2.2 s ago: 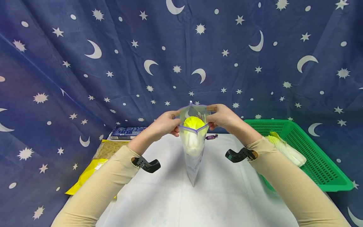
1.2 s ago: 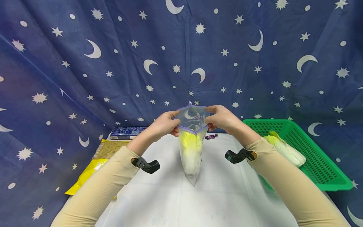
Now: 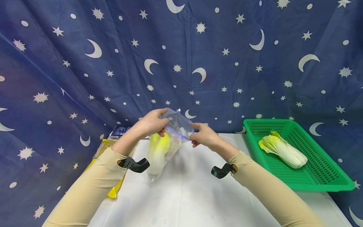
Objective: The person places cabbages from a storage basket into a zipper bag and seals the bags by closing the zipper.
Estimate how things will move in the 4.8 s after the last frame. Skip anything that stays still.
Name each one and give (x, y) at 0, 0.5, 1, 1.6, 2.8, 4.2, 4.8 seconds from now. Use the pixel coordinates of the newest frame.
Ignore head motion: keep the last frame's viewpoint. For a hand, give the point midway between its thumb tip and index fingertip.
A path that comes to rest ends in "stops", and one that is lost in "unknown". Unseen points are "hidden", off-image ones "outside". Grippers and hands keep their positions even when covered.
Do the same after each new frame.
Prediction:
clear zipper bag with purple seal: (168, 143) (170, 148) (175, 150) (177, 154) stops
napa cabbage: (158, 154) (156, 157) (157, 160) (156, 161) stops
left hand: (168, 115) (173, 125) (178, 130) (183, 134) stops
right hand: (190, 131) (192, 137) (199, 141) (210, 137) (271, 128) (283, 151) (284, 151)

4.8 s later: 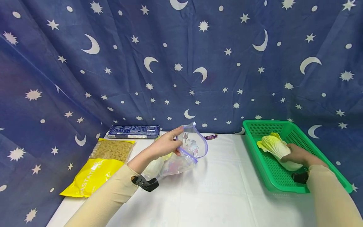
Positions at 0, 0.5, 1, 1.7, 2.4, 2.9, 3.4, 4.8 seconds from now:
napa cabbage with a loose leaf: (280, 151) (277, 151) (275, 152) (272, 153) (280, 147) (285, 139) (276, 128) (221, 133)
right hand: (283, 152) (282, 151) (278, 152) (271, 156) (281, 151) (279, 143) (275, 129) (224, 135)

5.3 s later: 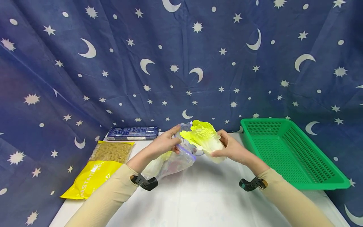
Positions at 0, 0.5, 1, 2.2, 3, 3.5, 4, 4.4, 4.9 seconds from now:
napa cabbage: (154, 165) (155, 164) (155, 163) (159, 158) (159, 158) (159, 158) (161, 157) stops
napa cabbage with a loose leaf: (206, 141) (202, 147) (202, 151) (201, 155) (200, 155) (199, 153) (195, 150) stops
left hand: (181, 133) (182, 134) (185, 138) (190, 144) (191, 148) (191, 149) (191, 148) stops
right hand: (212, 146) (206, 151) (205, 153) (204, 157) (204, 156) (205, 155) (202, 149) (199, 151) (199, 153)

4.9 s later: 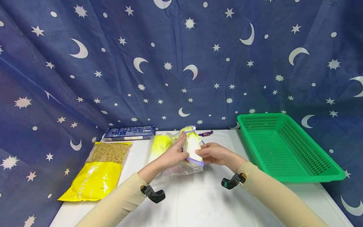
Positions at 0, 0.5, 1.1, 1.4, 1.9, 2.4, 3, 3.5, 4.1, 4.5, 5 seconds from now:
clear zipper bag with purple seal: (176, 154) (176, 154) (177, 155) (176, 154) (172, 150) (173, 145) (177, 142) (186, 139) stops
napa cabbage: (159, 155) (158, 155) (158, 155) (157, 156) (157, 160) (160, 157) (171, 155) (186, 154) stops
napa cabbage with a loose leaf: (189, 148) (189, 148) (189, 148) (186, 148) (178, 145) (176, 141) (178, 141) (186, 143) (188, 147) stops
left hand: (187, 144) (186, 143) (185, 143) (182, 139) (174, 128) (169, 123) (168, 117) (170, 117) (174, 122) (176, 119) (167, 109)
right hand: (196, 150) (202, 146) (203, 155) (201, 150) (198, 138) (196, 129) (194, 118) (194, 113) (197, 115) (194, 130) (191, 137)

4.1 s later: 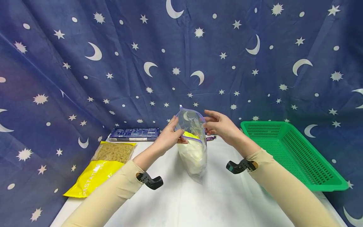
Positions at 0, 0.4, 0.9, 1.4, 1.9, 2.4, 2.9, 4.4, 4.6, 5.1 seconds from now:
clear zipper bag with purple seal: (192, 144) (192, 144) (192, 144) (193, 144) (195, 143) (196, 145) (197, 147) (196, 151) stops
napa cabbage: (192, 159) (192, 159) (192, 158) (193, 159) (190, 160) (192, 163) (195, 166) (193, 170) stops
napa cabbage with a loose leaf: (193, 149) (193, 150) (192, 148) (193, 148) (194, 149) (197, 151) (199, 154) (196, 158) stops
left hand: (180, 124) (182, 121) (174, 112) (180, 108) (172, 115) (165, 121) (166, 127) stops
right hand: (203, 119) (200, 133) (197, 140) (197, 141) (212, 137) (222, 126) (224, 124) (167, 128) stops

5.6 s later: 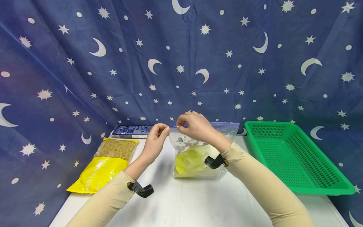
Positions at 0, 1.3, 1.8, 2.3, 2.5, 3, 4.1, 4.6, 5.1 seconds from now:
clear zipper bag with purple seal: (200, 151) (201, 152) (199, 152) (198, 152) (198, 152) (199, 152) (198, 151) (193, 135) hidden
napa cabbage: (196, 169) (197, 170) (196, 170) (197, 170) (197, 171) (197, 170) (196, 169) (191, 152) hidden
napa cabbage with a loose leaf: (199, 157) (200, 158) (200, 158) (201, 157) (201, 157) (201, 156) (201, 155) (195, 140) hidden
left hand: (169, 128) (171, 130) (168, 130) (168, 130) (168, 130) (167, 130) (166, 128) (164, 112) unknown
right hand: (178, 128) (190, 130) (201, 128) (213, 128) (217, 127) (226, 128) (230, 126) (225, 117) unknown

